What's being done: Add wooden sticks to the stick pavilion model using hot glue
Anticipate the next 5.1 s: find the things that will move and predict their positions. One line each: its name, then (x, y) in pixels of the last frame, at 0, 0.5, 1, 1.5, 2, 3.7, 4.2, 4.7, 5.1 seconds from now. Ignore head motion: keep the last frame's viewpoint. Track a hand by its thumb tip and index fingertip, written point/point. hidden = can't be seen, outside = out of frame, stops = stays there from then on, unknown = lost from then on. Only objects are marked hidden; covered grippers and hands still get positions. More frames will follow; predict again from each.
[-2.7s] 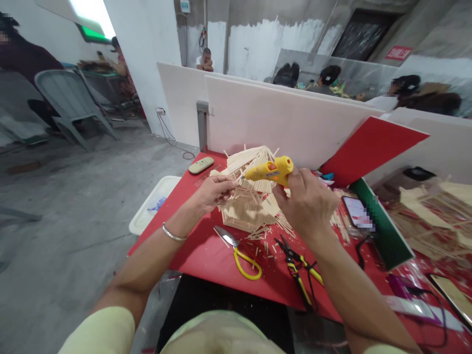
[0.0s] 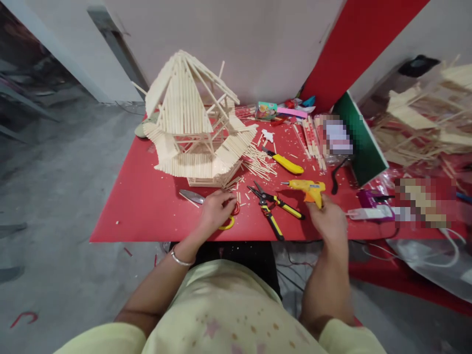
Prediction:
right hand: (310, 200)/(317, 195) (318, 203)/(323, 192) (256, 177)/(253, 178) (247, 176)/(246, 176) (249, 178)/(248, 178) (235, 222)/(232, 219) (233, 224)/(231, 221) (236, 231)/(233, 227) (237, 228)/(233, 224)

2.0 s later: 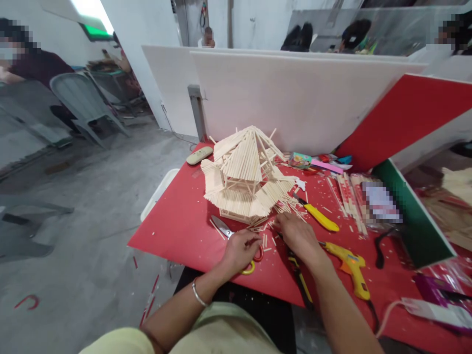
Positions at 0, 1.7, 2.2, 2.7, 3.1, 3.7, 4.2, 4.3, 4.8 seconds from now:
thin wooden stick: hidden hidden hidden hidden hidden hidden (303, 234) (263, 241) (223, 198)
right hand: (280, 224)/(278, 223) (263, 268)/(258, 263) (260, 270)/(257, 266) (263, 280)/(258, 273) (265, 277)/(260, 270) (277, 217)/(283, 211) (295, 243)/(289, 244) (279, 255)/(269, 249) (252, 214)/(236, 192)

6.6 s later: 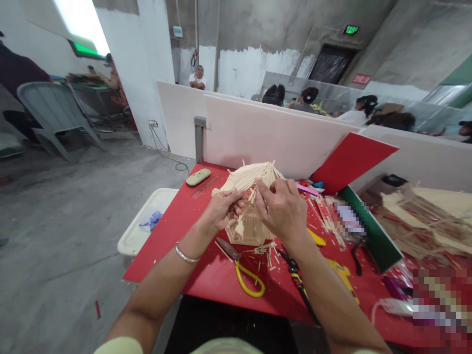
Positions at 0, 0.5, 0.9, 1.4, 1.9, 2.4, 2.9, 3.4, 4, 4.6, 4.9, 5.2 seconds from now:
black and yellow cutting pliers: (295, 275) (295, 275) (295, 275) (295, 275) (295, 275) (300, 276) (305, 295) (297, 290) (304, 301) (307, 303) (307, 292) (308, 292)
thin wooden stick: (249, 191) (247, 190) (247, 190) (247, 190) (264, 226) (299, 263) (294, 253) (310, 270) (327, 287) (331, 298) (325, 291) (320, 285)
left hand: (246, 191)/(245, 197) (239, 195)/(241, 197) (241, 196)/(243, 199) (242, 196)/(242, 199) (252, 240)/(251, 241) (293, 271)/(289, 274) (292, 262)/(288, 262) (301, 278)/(302, 285) (321, 290)/(315, 303) (330, 297)/(318, 309) (315, 288)/(311, 298) (318, 278)/(326, 301)
right hand: (260, 195)/(258, 178) (259, 195)/(257, 178) (259, 195)/(257, 178) (260, 196)/(258, 178) (314, 250)/(315, 230) (309, 299)/(315, 271) (322, 324)/(313, 291) (309, 313)/(311, 285) (318, 329)/(313, 302) (321, 330)/(319, 303) (327, 321)/(326, 293) (336, 317)/(330, 288)

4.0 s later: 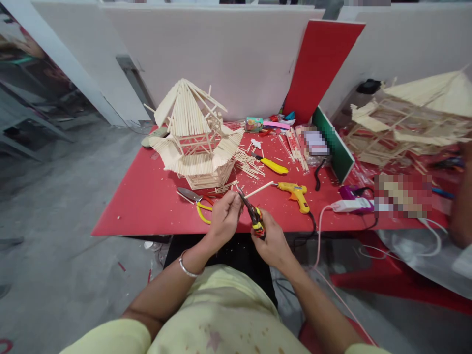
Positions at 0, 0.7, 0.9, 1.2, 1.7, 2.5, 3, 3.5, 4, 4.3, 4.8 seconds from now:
black and yellow cutting pliers: (255, 217) (257, 218) (259, 210) (258, 210) (274, 209) (260, 216) (262, 219) (263, 204) (252, 197) stops
thin wooden stick: (251, 194) (249, 200) (243, 196) (238, 192) (238, 194) (235, 197) (237, 194) (228, 185) (233, 184) (230, 179) (216, 181)
left hand: (241, 197)/(242, 209) (245, 199)/(240, 212) (231, 195)/(235, 206) (230, 185)/(248, 205) (240, 205)/(235, 190) (238, 199)/(243, 202) (238, 198)/(242, 203) (232, 187)/(235, 190) (235, 183)/(238, 184) (234, 181)/(237, 185) (215, 186)/(220, 190)
right hand: (255, 231)/(253, 213) (259, 231)/(258, 213) (267, 225)/(267, 204) (273, 219)/(269, 199) (274, 226)/(277, 199) (263, 232)/(257, 217) (262, 235)/(256, 224) (267, 218)/(268, 206) (246, 197)/(259, 187) (267, 165)/(270, 162) (247, 178)/(247, 172)

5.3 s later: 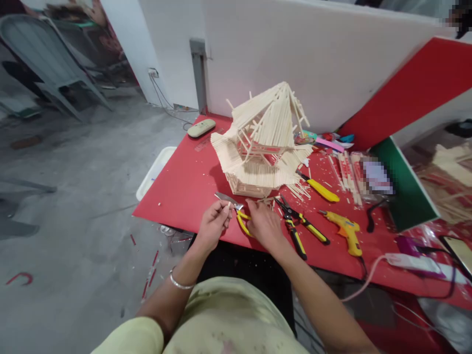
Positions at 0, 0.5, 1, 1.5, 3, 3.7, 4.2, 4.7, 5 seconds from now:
yellow hot glue gun: (344, 227) (344, 227) (344, 227) (344, 227) (344, 227) (346, 226) (397, 181) (365, 143) (341, 116)
scissors with yellow and red handles: (240, 212) (254, 226) (252, 230) (252, 231) (241, 213) stops
thin wooden stick: (222, 201) (221, 201) (222, 201) (222, 201) (254, 205) (310, 218) (245, 141) (247, 127) (253, 120)
left hand: (230, 206)/(232, 208) (218, 200)/(222, 203) (230, 206)/(232, 210) (230, 208)/(230, 217) (258, 206)/(254, 205) (304, 223)/(294, 225) (246, 146)/(238, 154) (249, 126)/(242, 133) (251, 123)/(244, 130)
right hand: (251, 216)/(249, 202) (251, 233)/(252, 213) (247, 232)/(249, 212) (244, 233)/(247, 214) (264, 213)/(256, 211) (355, 244)/(356, 238) (385, 206)/(384, 203) unknown

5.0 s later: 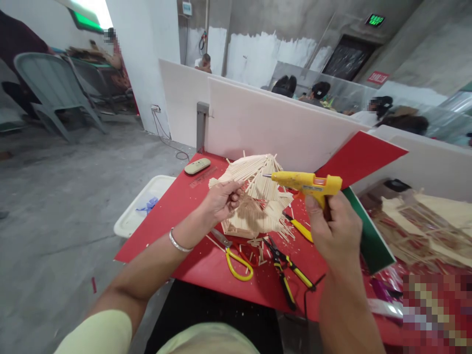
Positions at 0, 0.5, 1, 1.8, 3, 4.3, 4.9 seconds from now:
yellow hot glue gun: (310, 185) (289, 181) (288, 181) (290, 185) (292, 185) (285, 178) (284, 177)
right hand: (310, 200)/(312, 204) (289, 195)/(293, 196) (287, 195)/(292, 194) (288, 199)/(295, 191) (290, 199)/(296, 197) (281, 190)/(292, 187) (284, 188)/(293, 186)

